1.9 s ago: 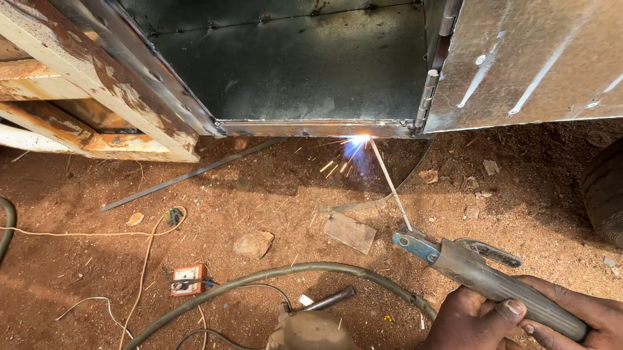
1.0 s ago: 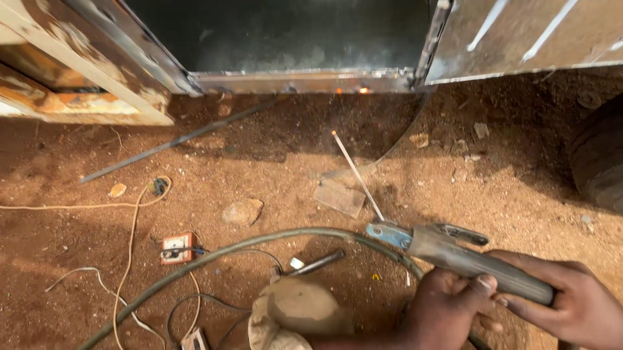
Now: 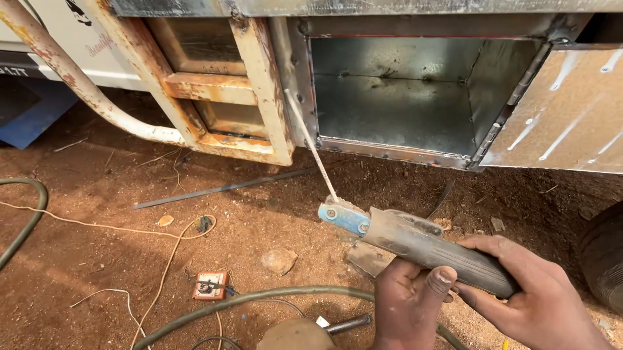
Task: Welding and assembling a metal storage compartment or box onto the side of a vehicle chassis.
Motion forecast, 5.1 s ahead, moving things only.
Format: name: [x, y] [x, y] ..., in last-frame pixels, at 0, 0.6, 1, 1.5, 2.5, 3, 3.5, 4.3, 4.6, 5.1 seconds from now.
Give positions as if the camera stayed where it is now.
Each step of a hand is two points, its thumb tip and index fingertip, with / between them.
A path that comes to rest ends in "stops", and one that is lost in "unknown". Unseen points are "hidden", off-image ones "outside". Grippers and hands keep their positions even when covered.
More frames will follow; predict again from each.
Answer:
welding electrode holder with rod: [409, 241] [481, 184] [502, 149] [486, 134] [485, 114] [488, 114] [505, 128] [618, 157] outside [621, 177]
left hand: [448, 267]/[445, 259] [487, 280]/[458, 234] [489, 238]/[483, 190] [467, 211]/[480, 178] [469, 193]/[485, 163] [473, 190]/[487, 160] [490, 226]/[495, 182] [597, 279]/[589, 223] [622, 291]/[614, 234] outside/[606, 238]
right hand: [462, 290]/[468, 242] [548, 240]/[542, 203] [584, 195]/[555, 162] [562, 188]/[556, 153] [559, 172]/[550, 142] [563, 172]/[557, 143] [587, 195]/[570, 163] outside outside outside

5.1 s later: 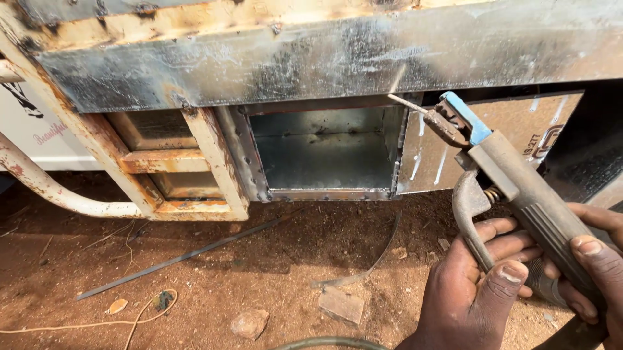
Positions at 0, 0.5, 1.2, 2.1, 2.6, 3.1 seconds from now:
welding electrode holder with rod: [506, 177] [500, 181] [501, 179] [519, 189] [504, 193] [399, 226]
left hand: [516, 257]/[504, 222] [512, 261]/[498, 227] [512, 261]/[497, 225] [519, 290]/[506, 244] [517, 290]/[493, 250] [420, 288]/[385, 243]
right hand: [577, 234]/[565, 216] [568, 238]/[558, 217] [568, 235]/[555, 215] [581, 250]/[557, 237] [582, 272]/[565, 280] [446, 260]/[430, 245]

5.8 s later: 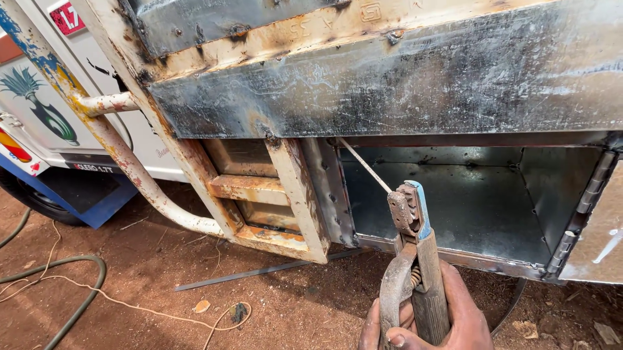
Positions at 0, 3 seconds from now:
welding electrode holder with rod: [419, 262] outside
right hand: [394, 321]/[420, 258] outside

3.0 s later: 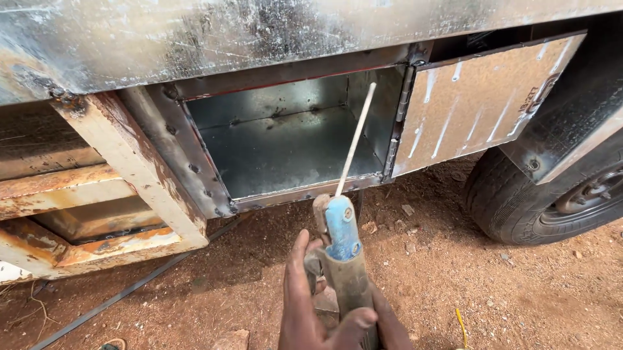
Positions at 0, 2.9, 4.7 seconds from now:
welding electrode holder with rod: [346, 267] [348, 187] [349, 181]
left hand: [354, 293]/[298, 238] [364, 220]/[318, 171] [366, 210]/[311, 167]

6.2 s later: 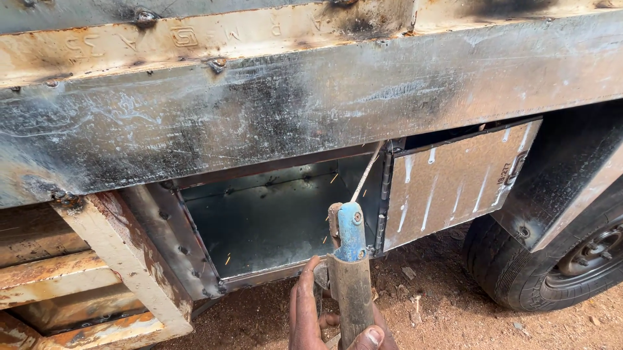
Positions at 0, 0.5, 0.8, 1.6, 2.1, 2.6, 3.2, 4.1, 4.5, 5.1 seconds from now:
welding electrode holder with rod: [350, 272] outside outside outside outside outside outside outside outside outside
left hand: [340, 286]/[317, 261] outside outside outside outside outside outside outside outside outside

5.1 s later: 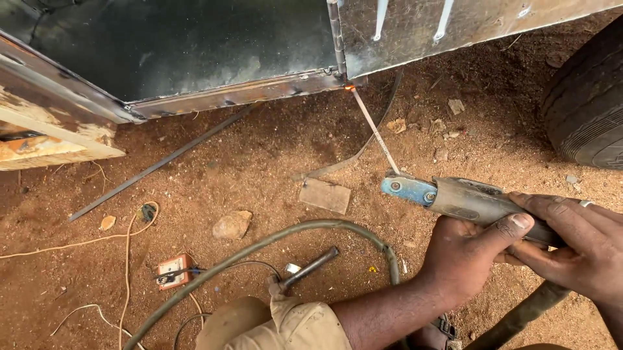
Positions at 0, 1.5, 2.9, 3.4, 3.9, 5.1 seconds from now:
welding electrode holder with rod: [465, 202] [493, 203] [487, 196] [521, 182] [550, 190] [598, 195]
hinged metal compartment door: [448, 27] [448, 27] hidden [212, 24] outside outside
left hand: [518, 222]/[523, 225] [486, 121]/[490, 100] unknown
right hand: [505, 241]/[518, 195] [508, 234]/[525, 212] [506, 228]/[518, 210] [533, 226]/[546, 197] [562, 232]/[570, 211] outside/[607, 229]

